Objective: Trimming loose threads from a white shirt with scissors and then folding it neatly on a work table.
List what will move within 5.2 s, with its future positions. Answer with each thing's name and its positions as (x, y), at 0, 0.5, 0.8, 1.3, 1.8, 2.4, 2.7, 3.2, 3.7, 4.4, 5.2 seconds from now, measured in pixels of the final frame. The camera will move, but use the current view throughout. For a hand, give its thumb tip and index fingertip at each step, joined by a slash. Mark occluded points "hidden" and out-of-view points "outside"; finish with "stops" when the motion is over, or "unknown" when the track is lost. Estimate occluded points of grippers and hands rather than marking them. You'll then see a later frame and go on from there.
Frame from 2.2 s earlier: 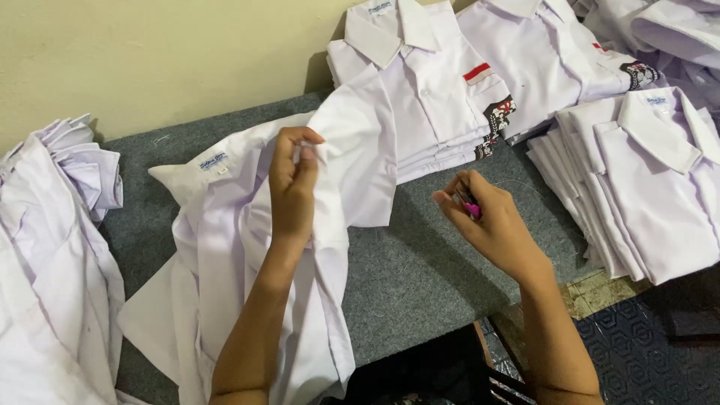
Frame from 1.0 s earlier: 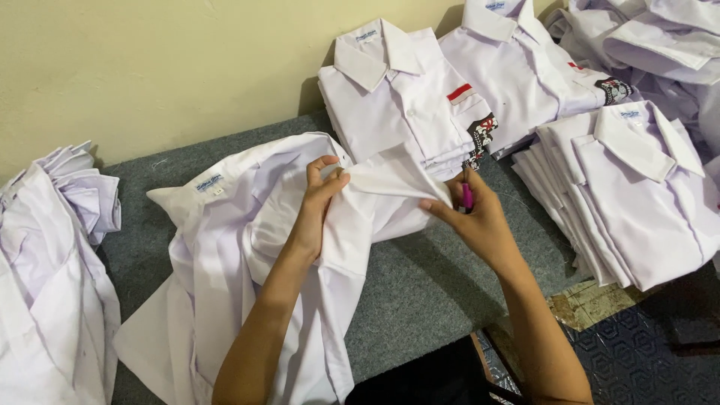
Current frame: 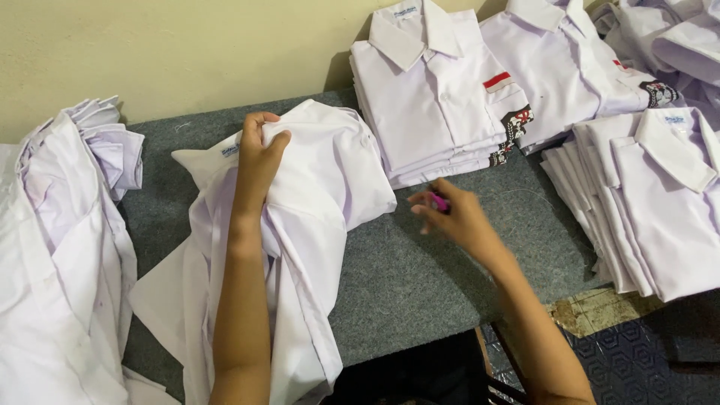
white collared shirt: (279, 225) (277, 224) (274, 226) (276, 224) (281, 219) (286, 217) stops
pink-handled thread snips: (436, 200) (431, 193) (455, 192) (468, 196) (483, 229) (489, 231) (495, 229) (493, 228) (498, 227) (508, 216) (447, 215)
left hand: (287, 133)/(275, 120) (285, 141)/(286, 132) (358, 177)/(369, 149) (413, 220)/(410, 214) (419, 223)/(407, 217) (428, 231)/(421, 216) (419, 224)/(416, 212) (418, 222)/(415, 211) (420, 223)/(412, 211) (423, 225)/(414, 212) (412, 208)/(405, 195)
right hand: (416, 211)/(421, 204) (403, 204)/(412, 201) (419, 206)/(441, 202) (427, 204)/(454, 204) (433, 211)/(468, 228) (431, 214)/(470, 237) (432, 217)/(477, 235) (447, 208)/(481, 230) (450, 205)/(481, 228) (455, 205)/(490, 218) (430, 219)/(436, 218)

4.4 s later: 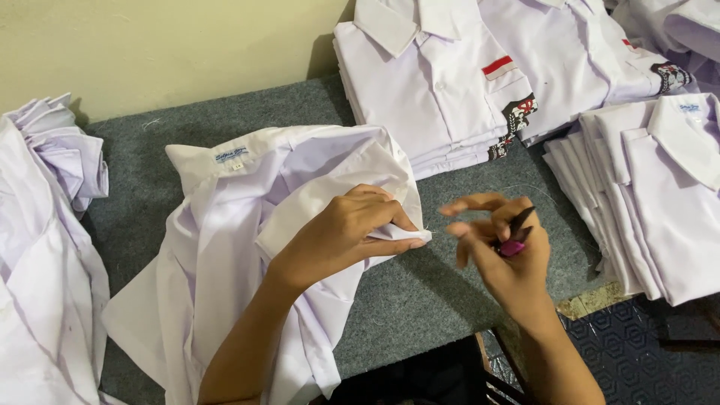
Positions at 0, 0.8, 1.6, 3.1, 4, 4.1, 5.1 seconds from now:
pink-handled thread snips: (514, 236) (444, 228) (442, 230) (448, 244) (449, 245) (449, 245) (445, 233)
left hand: (417, 245)/(407, 231) (405, 225)/(397, 210) (411, 232)/(404, 220) (412, 242)/(414, 229) (413, 245)/(414, 234) (413, 245)/(414, 233) (405, 234)/(401, 219)
right hand: (453, 222)/(493, 238) (425, 234)/(432, 230) (427, 237)/(431, 234) (437, 250)/(438, 244) (436, 250)/(436, 244) (435, 250)/(435, 244) (428, 246)/(435, 227)

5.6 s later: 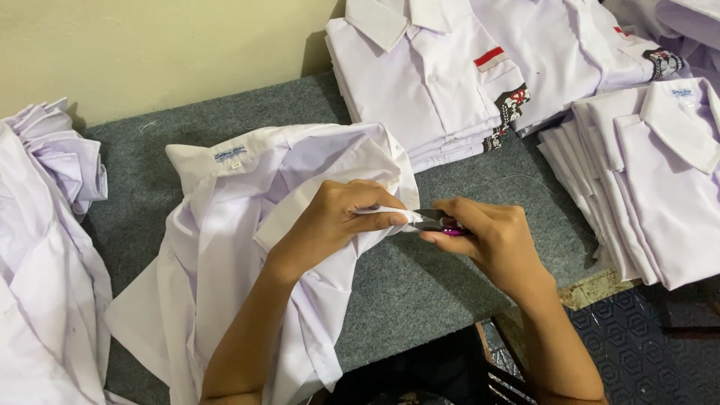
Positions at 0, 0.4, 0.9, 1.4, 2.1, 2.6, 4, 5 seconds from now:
pink-handled thread snips: (440, 223) (435, 219) (444, 214) (453, 204) (451, 227) (442, 218) (438, 218) (471, 204)
left hand: (406, 222)/(409, 215) (401, 233)/(412, 212) (404, 219)/(408, 199) (405, 218)/(404, 207) stops
right hand: (423, 234)/(432, 214) (423, 231)/(429, 213) (411, 224)/(418, 204) (423, 210)/(417, 208) (413, 216)/(418, 210) (422, 207)/(422, 208) (419, 224)/(433, 210) (446, 204)/(463, 192)

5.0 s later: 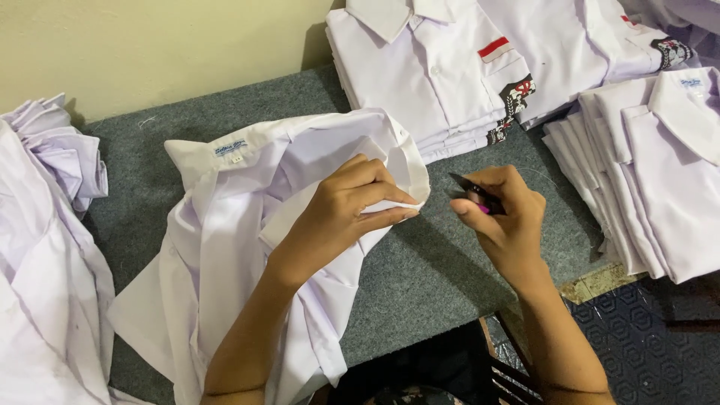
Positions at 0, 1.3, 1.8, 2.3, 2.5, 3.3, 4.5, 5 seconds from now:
white collared shirt: (263, 232) (285, 266) (291, 273) (292, 272) (292, 270) (277, 273) (272, 269) (275, 266)
pink-handled thread snips: (477, 197) (489, 219) (489, 192) (527, 228) (517, 233) (500, 257) (520, 259) (510, 243)
left hand: (414, 213)/(412, 206) (286, 211)/(306, 208) (281, 222)/(289, 231) (295, 213)/(316, 242) (295, 193)/(329, 211) (432, 262)/(446, 246) (433, 246)/(424, 238) (441, 246)/(433, 248)
right hand: (452, 198)/(469, 185) (477, 238)/(459, 217) (462, 205)/(460, 192) (472, 239)/(487, 236) (468, 238)/(465, 230) (454, 269)/(469, 252) (464, 265)/(498, 263) (453, 255)/(468, 220)

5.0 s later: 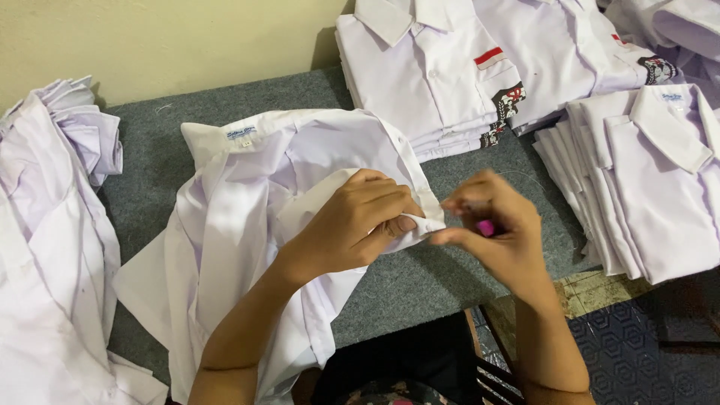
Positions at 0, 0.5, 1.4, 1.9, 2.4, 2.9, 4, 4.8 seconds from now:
white collared shirt: (268, 230) (268, 227) (271, 226) (272, 227) (273, 226) (274, 226) (279, 220) (283, 218)
pink-handled thread snips: (483, 225) (472, 237) (458, 250) (455, 254) (455, 253) (472, 242) (466, 258) (478, 255)
left hand: (418, 220)/(412, 225) (419, 244)/(413, 254) (426, 251)/(416, 264) (424, 247)/(422, 264) (425, 249)/(424, 263) (422, 245)/(420, 258) (387, 190)/(421, 216) (402, 213)/(406, 225)
right hand: (431, 235)/(446, 204) (454, 254)/(437, 230) (450, 276)/(430, 242) (446, 280)/(429, 247) (443, 278)/(431, 254) (464, 270)/(443, 235) (449, 273)/(454, 236) (454, 261)/(457, 228)

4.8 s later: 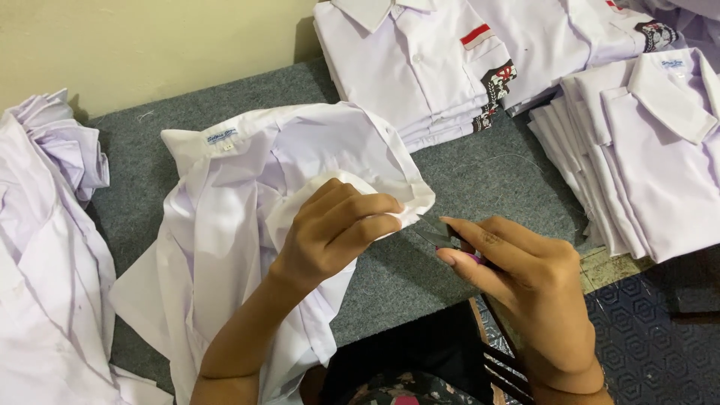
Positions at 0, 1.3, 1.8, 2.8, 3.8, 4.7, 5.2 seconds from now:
pink-handled thread snips: (468, 250) (435, 236) (435, 236) (454, 235) (501, 216) (471, 223) (484, 224)
left hand: (386, 212)/(391, 224) (404, 220)/(393, 232) (391, 209)/(395, 230) (396, 211)/(393, 231) (401, 210)/(391, 221) (405, 215)/(399, 216) (401, 221)/(388, 217)
right hand: (444, 258)/(445, 223) (429, 254)/(438, 225) (434, 250)/(437, 227) (451, 247)/(453, 230) (448, 217)/(465, 235) (421, 229)/(425, 228) (424, 236)/(421, 205)

